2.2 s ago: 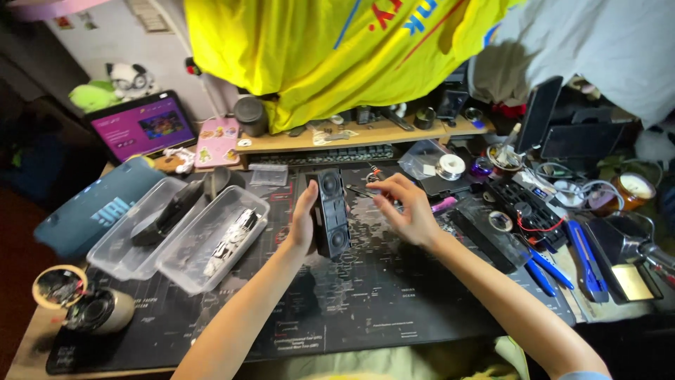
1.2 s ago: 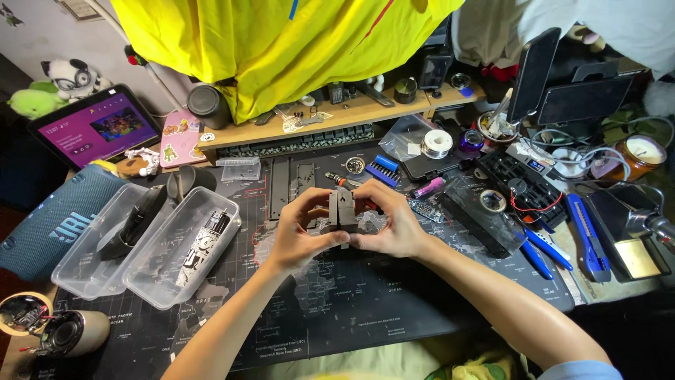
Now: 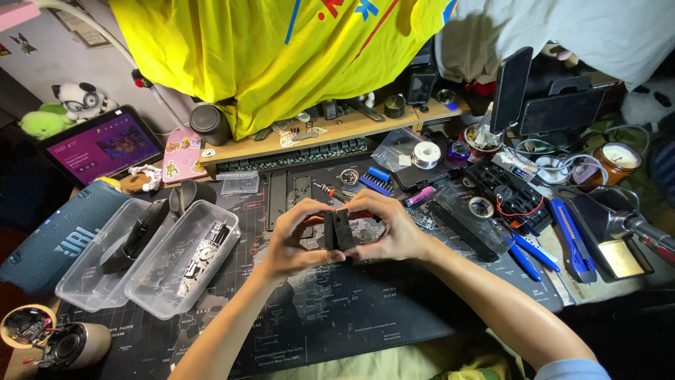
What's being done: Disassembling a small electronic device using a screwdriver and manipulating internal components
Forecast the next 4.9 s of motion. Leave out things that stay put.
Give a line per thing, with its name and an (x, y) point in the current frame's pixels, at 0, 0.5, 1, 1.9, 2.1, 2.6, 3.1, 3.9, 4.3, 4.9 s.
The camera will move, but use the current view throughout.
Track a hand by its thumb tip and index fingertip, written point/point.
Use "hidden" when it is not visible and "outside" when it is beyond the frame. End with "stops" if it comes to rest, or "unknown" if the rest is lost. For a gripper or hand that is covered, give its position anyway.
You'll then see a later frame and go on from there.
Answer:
small black rectangular speaker: (337, 231) (347, 210) (338, 230) (312, 191) (307, 189) (297, 201) (288, 201) (285, 202) (276, 200) (288, 202)
black and orange screwdriver: (343, 197) (364, 194) (352, 211) (366, 189) (361, 201) (341, 223) (341, 221) (341, 223) (332, 228) (339, 225)
left hand: (346, 257)/(335, 210) (323, 229)/(323, 176) (331, 234)/(335, 190) (308, 208)/(306, 176) (308, 207)/(294, 171) (296, 206)/(300, 193) (284, 197)/(290, 194) (282, 195)/(283, 191) (267, 193)/(277, 191) (275, 193)/(293, 194)
right hand: (343, 250)/(343, 216) (354, 232)/(351, 224) (348, 243)/(336, 240) (357, 216)/(355, 205) (367, 216)/(358, 212) (352, 228)/(336, 216) (348, 227)/(332, 222) (346, 230)/(328, 223) (341, 234)/(321, 219) (346, 227)/(329, 219)

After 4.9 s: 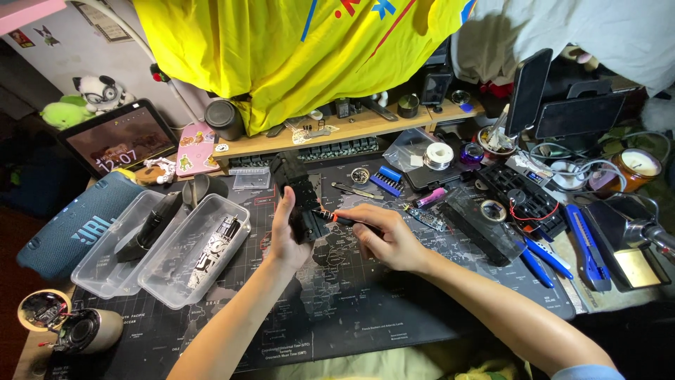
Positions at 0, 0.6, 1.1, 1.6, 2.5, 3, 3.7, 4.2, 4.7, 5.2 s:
small black rectangular speaker: (299, 198) (309, 200) (309, 203) (317, 203) (325, 208) (332, 208) (354, 207) (358, 218) (359, 218) (358, 224)
black and orange screwdriver: (350, 223) (352, 225) (353, 225) (363, 203) (365, 201) (365, 202) (376, 194) stops
left hand: (286, 189)/(304, 190) (295, 188)/(323, 187) (292, 191)/(325, 179) (305, 187)/(329, 192) (324, 201)/(317, 192) (323, 201)/(318, 193) (364, 236)/(334, 187) (363, 237)/(351, 193) (361, 243)/(352, 200) (361, 242)/(354, 200)
right hand: (357, 225)/(340, 216) (354, 229)/(339, 220) (358, 223)/(342, 219) (369, 210)/(352, 209) (347, 222)/(348, 198) (357, 213)/(349, 199) (353, 220)/(359, 177) (358, 220)/(357, 185) stops

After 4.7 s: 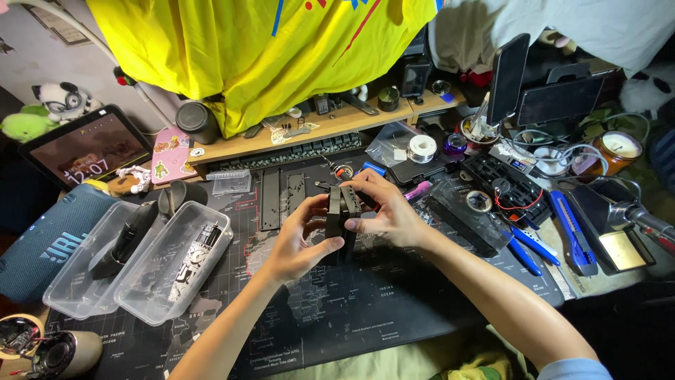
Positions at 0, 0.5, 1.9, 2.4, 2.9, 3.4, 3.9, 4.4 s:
small black rectangular speaker: (343, 218) (342, 224) (337, 225) (341, 237) (346, 248) (349, 251) (348, 256) (347, 258)
black and orange screwdriver: (358, 188) (359, 189) (354, 194) (354, 194) (359, 199) (361, 199) (364, 201) (350, 202)
left hand: (346, 244)/(335, 200) (346, 242)/(337, 199) (338, 245)/(325, 203) (339, 247)/(333, 205) (332, 237)/(334, 212) (327, 232)/(337, 213) (325, 246)/(332, 219) (331, 233)/(330, 226)
right hand: (343, 222)/(340, 189) (344, 220)/(341, 188) (343, 247)/(339, 199) (341, 234)/(337, 198) (344, 216)/(339, 200) (342, 213)/(340, 204) (343, 221)/(343, 204) (342, 209)/(332, 208)

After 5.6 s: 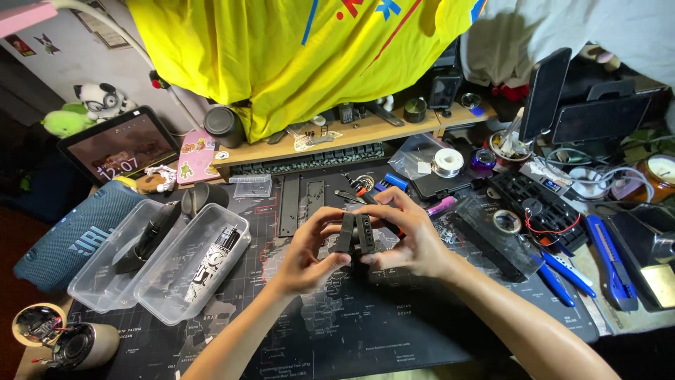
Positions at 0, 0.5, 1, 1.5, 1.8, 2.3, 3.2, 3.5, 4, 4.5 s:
small black rectangular speaker: (355, 237) (355, 237) (348, 239) (337, 264) (331, 263) (330, 267) (325, 260) (328, 265) (345, 251) (348, 279)
black and orange screwdriver: (374, 205) (374, 209) (370, 210) (402, 185) (392, 189) (389, 192) (383, 198) (384, 199) (385, 198) (373, 205)
left hand: (352, 256)/(351, 215) (350, 256)/(353, 214) (358, 253)/(347, 218) (319, 226)/(343, 218) (309, 213)/(352, 212) (308, 220)/(351, 215) (297, 217)/(341, 207) (304, 227)/(349, 212) (359, 276)/(357, 224) (381, 286)/(376, 234)
right hand: (360, 263)/(359, 213) (362, 261)/(357, 213) (371, 247)/(350, 209) (395, 191)/(384, 169) (390, 197)/(384, 178) (389, 200)/(382, 184) (381, 204)/(374, 188) (380, 204)/(372, 189) (382, 203)/(369, 197) (367, 209)/(358, 204)

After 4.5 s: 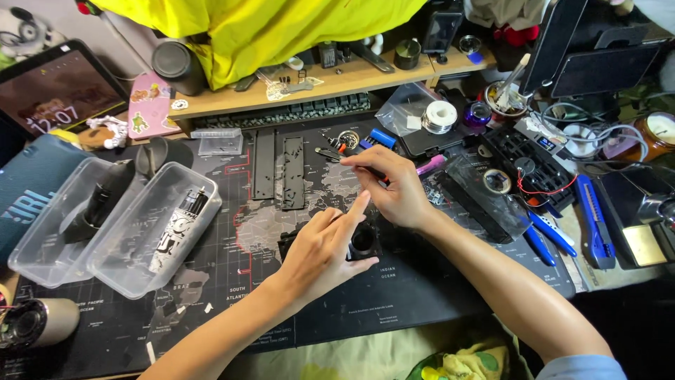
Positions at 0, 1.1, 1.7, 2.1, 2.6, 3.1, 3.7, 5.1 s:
small black rectangular speaker: (332, 244) (379, 240) (367, 212) (370, 198) (367, 197) (370, 202) (368, 201) (297, 164)
black and orange screwdriver: (362, 164) (360, 192) (346, 230) stops
left hand: (368, 250)/(364, 195) (395, 294)/(410, 281) (374, 266)/(381, 272) (379, 279)/(330, 161) (372, 244)/(343, 172) (366, 246)/(354, 181) (365, 246)/(356, 181) (314, 181)/(308, 158)
right hand: (354, 168)/(343, 162) (363, 200)/(359, 201) (361, 192)/(348, 159) (376, 166)/(367, 135) (376, 165)/(364, 137) (383, 159)/(364, 144) (382, 160)/(364, 147) (358, 175)/(355, 166)

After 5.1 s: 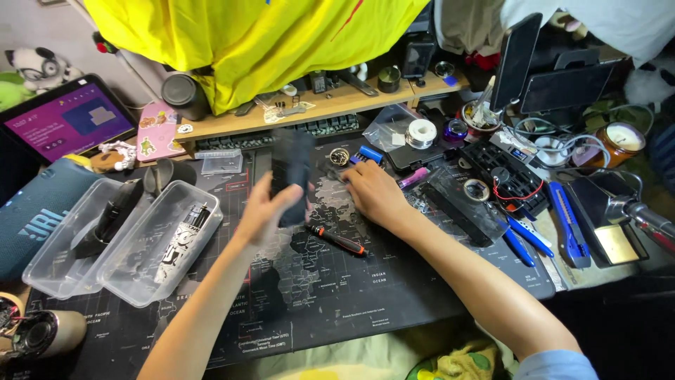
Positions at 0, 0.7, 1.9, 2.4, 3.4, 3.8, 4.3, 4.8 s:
small black rectangular speaker: (291, 177) (310, 191) (285, 248) (324, 217) (318, 208) (320, 208) stops
black and orange screwdriver: (339, 240) (339, 240) (351, 212) (357, 185) stops
flat metal pry tool: (337, 176) (345, 168) hidden (368, 169) (337, 179) (328, 187) (326, 195) (325, 200)
left hand: (307, 192)/(302, 173) (290, 191)/(303, 190) (298, 279)/(280, 230) (335, 238)/(312, 216) (319, 233)/(315, 195) (325, 225)/(313, 204) (322, 220)/(313, 203) (319, 221)/(311, 203)
right hand: (349, 188)/(346, 180) (353, 175)/(352, 169) (341, 195)/(334, 187) (357, 178)/(362, 167) (346, 204)/(336, 198) (344, 213)/(338, 209) (341, 220)/(338, 217) (336, 222)/(336, 217)

